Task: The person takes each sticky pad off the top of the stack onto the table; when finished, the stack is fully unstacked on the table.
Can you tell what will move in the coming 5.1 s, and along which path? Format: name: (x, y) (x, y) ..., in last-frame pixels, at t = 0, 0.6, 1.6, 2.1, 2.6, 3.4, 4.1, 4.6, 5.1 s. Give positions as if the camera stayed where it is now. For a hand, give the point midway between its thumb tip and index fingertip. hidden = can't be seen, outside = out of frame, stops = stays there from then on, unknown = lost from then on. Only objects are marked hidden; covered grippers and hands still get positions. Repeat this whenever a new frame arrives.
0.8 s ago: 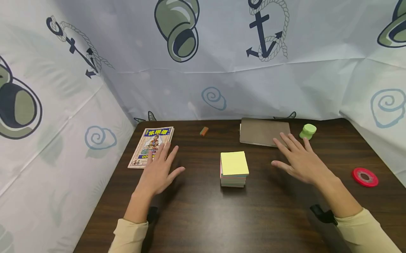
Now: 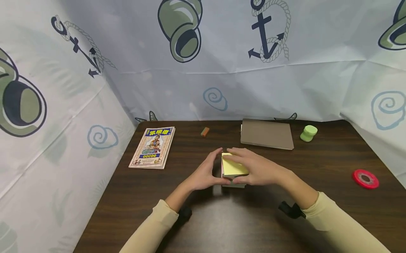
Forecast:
yellow sticky pad: (234, 165) (234, 162) (289, 160) (303, 164) stops
white printed sticky pad: hidden hidden (235, 164) (235, 164) (235, 164) (232, 166) (247, 156) (271, 157) (273, 161)
right hand: (224, 169) (223, 167) (277, 163) (292, 167) (283, 161) (220, 167) (235, 158) (260, 157) (263, 162)

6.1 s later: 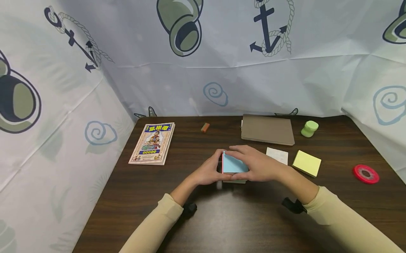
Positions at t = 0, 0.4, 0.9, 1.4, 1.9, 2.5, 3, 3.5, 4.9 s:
blue sticky pad: (233, 164) (233, 164) (247, 161) (298, 182) (334, 192) (331, 189) (333, 187) (337, 185) (337, 185)
pink sticky pad: hidden hidden (233, 164) (233, 164) (233, 164) (233, 164) (233, 164) (233, 164) (290, 178)
right hand: (224, 164) (221, 164) (235, 163) (283, 183) (319, 192) (318, 187) (285, 177) (228, 169) (276, 181)

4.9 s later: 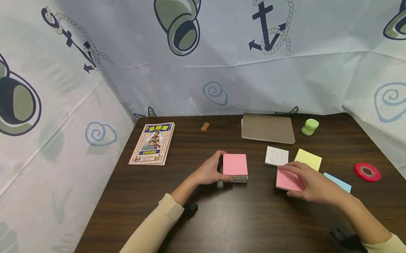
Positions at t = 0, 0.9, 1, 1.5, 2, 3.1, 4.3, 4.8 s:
pink sticky pad: (290, 179) (297, 184) stops
pink sticky pad: (235, 164) (235, 164) (235, 164) (235, 164) (232, 166) (268, 181) (269, 185) (269, 185)
right hand: (276, 180) (284, 184) (282, 179) (239, 166) (219, 167) (256, 181) (235, 168) (224, 169)

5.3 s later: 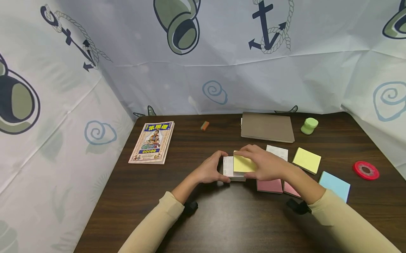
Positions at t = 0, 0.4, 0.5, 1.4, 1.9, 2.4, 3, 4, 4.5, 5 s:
yellow sticky pad: (244, 162) (297, 140) (308, 139) (327, 149) (331, 151) stops
white printed sticky pad with yellow edge: (229, 167) (229, 167) (229, 167) (229, 167) (229, 167) (229, 167) (232, 168) (317, 205) (334, 221) (335, 217)
right hand: (234, 164) (286, 141) (297, 140) (319, 149) (273, 144) (222, 172) (223, 170) (301, 207) (320, 225) (321, 222)

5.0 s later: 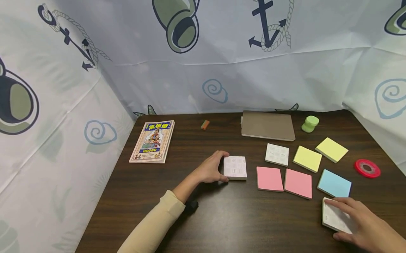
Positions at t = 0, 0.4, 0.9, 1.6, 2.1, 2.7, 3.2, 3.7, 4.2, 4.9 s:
pinkish-white printed sticky pad: (235, 167) (235, 167) (235, 167) (233, 168) (236, 167) (283, 190) (294, 220) (293, 220) (298, 227) (298, 227)
right hand: (322, 220) (320, 210) (256, 174) (224, 169) (228, 168) (270, 192) (280, 222) (279, 221) (263, 207) (226, 169)

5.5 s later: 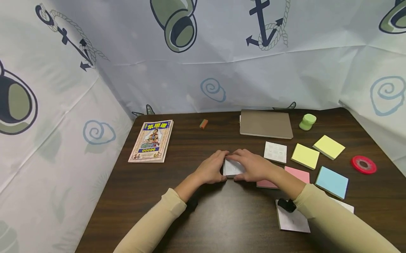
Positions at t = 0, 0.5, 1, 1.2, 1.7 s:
bluish-white printed sticky pad: (233, 167) (253, 171) (254, 209) stops
right hand: (225, 168) (242, 173) (245, 211) (244, 214) (243, 214)

